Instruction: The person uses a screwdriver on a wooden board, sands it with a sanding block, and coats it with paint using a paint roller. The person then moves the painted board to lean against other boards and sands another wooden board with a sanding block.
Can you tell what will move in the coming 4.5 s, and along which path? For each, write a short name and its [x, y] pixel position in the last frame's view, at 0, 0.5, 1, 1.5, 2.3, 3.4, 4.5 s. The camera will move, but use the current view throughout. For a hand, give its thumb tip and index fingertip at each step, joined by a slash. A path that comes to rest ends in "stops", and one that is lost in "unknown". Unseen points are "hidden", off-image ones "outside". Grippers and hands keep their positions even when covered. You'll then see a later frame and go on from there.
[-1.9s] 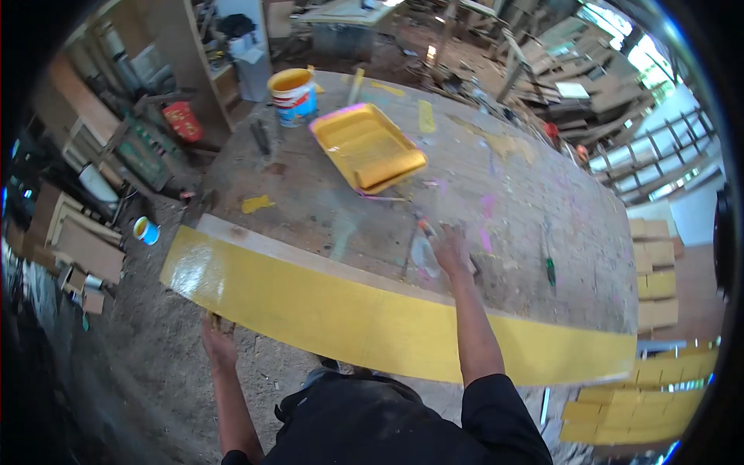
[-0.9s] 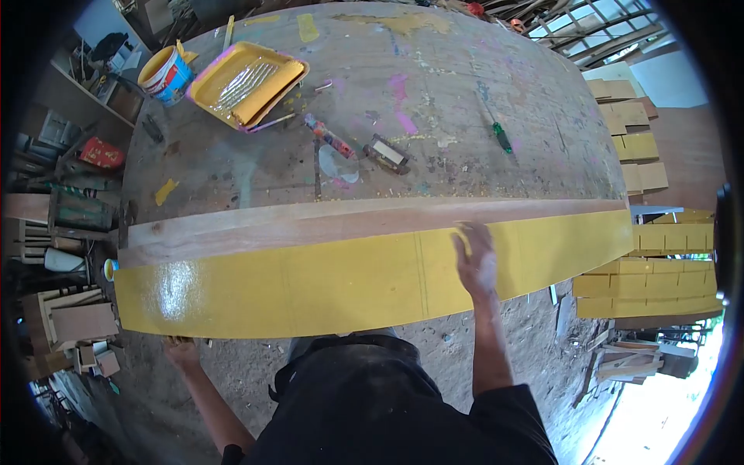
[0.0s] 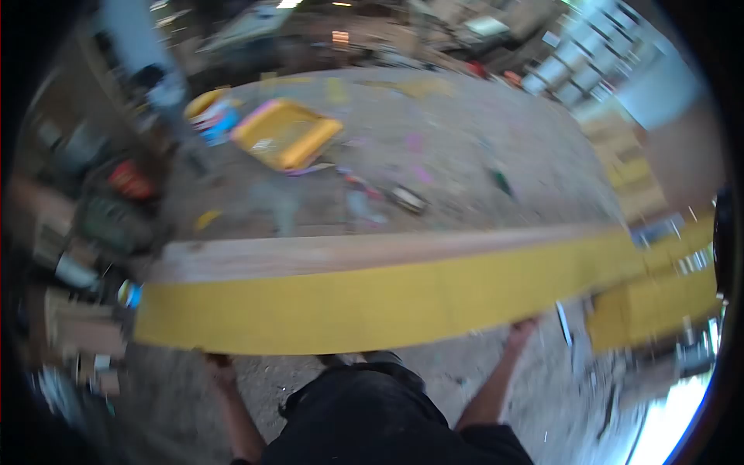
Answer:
long yellow painted board: [384, 305] [278, 315] [238, 329] [121, 367] [25, 260] hidden hidden
left hand: [202, 351]/[207, 341] [200, 339]/[205, 329] [174, 374]/[173, 360] [161, 434]/[157, 421] unknown
right hand: [536, 313]/[528, 316] [511, 246]/[505, 245] [493, 207]/[489, 196] [257, 175]/[281, 128] unknown

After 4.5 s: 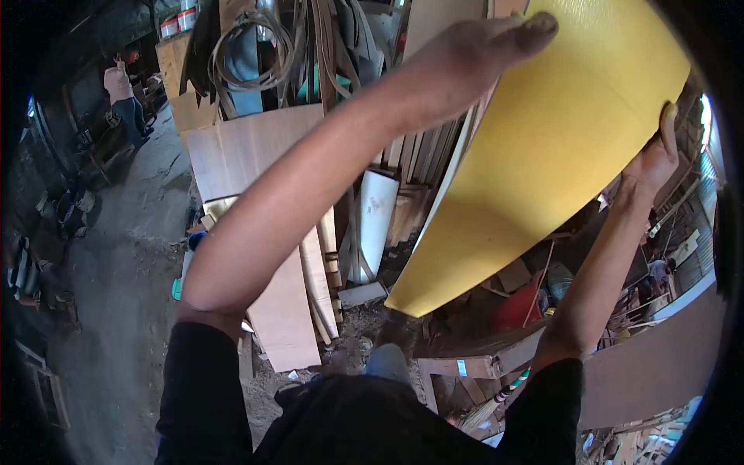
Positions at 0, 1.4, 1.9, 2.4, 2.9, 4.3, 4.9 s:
long yellow painted board: [575, 93] [446, 48] [439, 48] [442, 54] hidden hidden hidden
left hand: [555, 37]/[533, 40] [430, 77]/[419, 79] [423, 74]/[410, 77] [428, 75]/[417, 76] [415, 111]/[411, 112] outside unknown
right hand: [670, 110]/[656, 85] [463, 81]/[455, 79] [454, 77]/[449, 73] [451, 80]/[450, 76] [446, 138]/[445, 137] unknown

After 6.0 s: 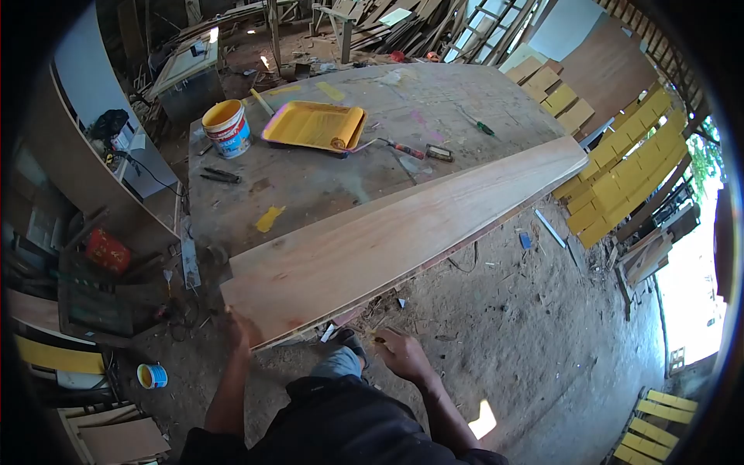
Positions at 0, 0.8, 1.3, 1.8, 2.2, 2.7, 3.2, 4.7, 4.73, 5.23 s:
sanding block: [439, 152] [437, 151] [427, 159] [415, 169] [403, 180] [354, 241] [218, 285] [258, 328] [251, 329] [236, 305]
left hand: [231, 308]/[227, 312] [287, 286]/[256, 300] unknown
right hand: [376, 347]/[377, 337] [437, 159]/[440, 145] unknown

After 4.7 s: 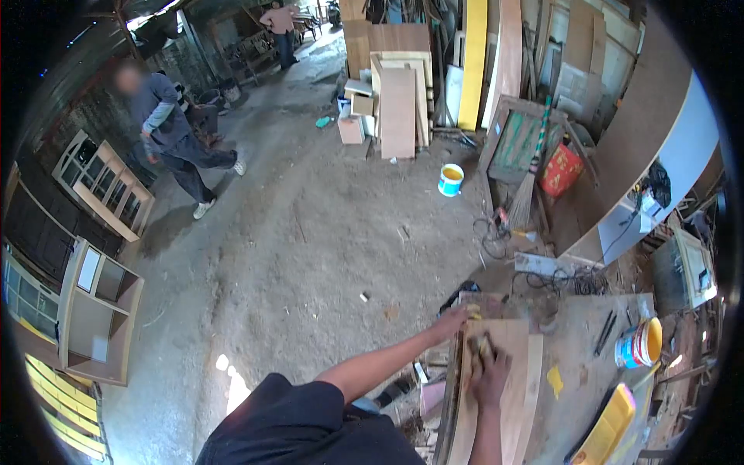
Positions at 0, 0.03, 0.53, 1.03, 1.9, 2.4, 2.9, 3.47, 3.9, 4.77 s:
sanding block: [481, 348] [484, 341] [512, 337] [515, 396] outside outside outside outside outside hidden
left hand: [472, 312]/[475, 308] [472, 315]/[474, 311] [473, 324]/[478, 315] [509, 344]/[512, 321] [502, 337]/[499, 315] [506, 441]/[514, 432] outside outside outside outside
right hand: [474, 365]/[480, 353] [477, 356]/[484, 343] [502, 346]/[508, 337] [497, 406]/[510, 396] outside outside outside outside outside unknown

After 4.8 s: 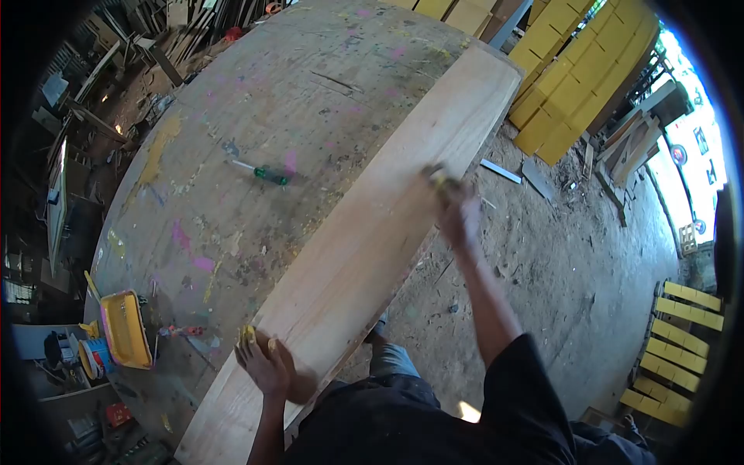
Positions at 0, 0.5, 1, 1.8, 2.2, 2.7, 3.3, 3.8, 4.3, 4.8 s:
sanding block: [439, 180] [458, 138] [447, 153] [371, 190] [474, 62] [478, 54] [479, 62] [514, 64] [475, 79] [457, 135]
left hand: [273, 342]/[250, 330] [271, 344]/[249, 331] [268, 346]/[246, 334] [335, 247]/[308, 241] [330, 252]/[307, 242] [331, 251]/[308, 242] [334, 245]/[311, 237] [330, 254]/[308, 244] stops
right hand: [431, 209]/[430, 208] [443, 161]/[442, 162] [432, 173]/[431, 168] [410, 166]/[408, 158] [468, 77]/[466, 73] [476, 60]/[473, 56] [485, 72]/[481, 66] [509, 73]/[510, 68] [487, 84]/[485, 77] [476, 143]/[472, 135]

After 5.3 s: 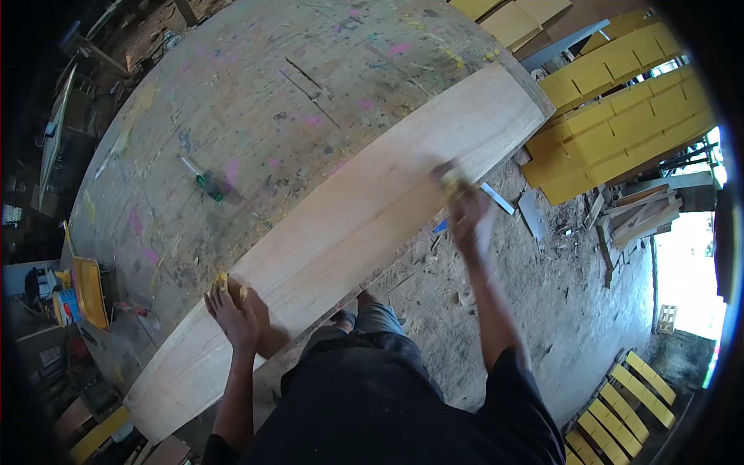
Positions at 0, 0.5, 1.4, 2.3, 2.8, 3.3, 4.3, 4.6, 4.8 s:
sanding block: [450, 179] [447, 197] [405, 236] [398, 164] [443, 89] [318, 175] [178, 326] [223, 263] [170, 341]
right hand: [446, 210]/[448, 196] [435, 228]/[434, 215] [389, 267]/[390, 257] [435, 170]/[434, 154] [451, 101]/[448, 92] [348, 179]/[338, 168] [197, 325]/[189, 320] [232, 279]/[226, 273] [184, 343]/[176, 337]

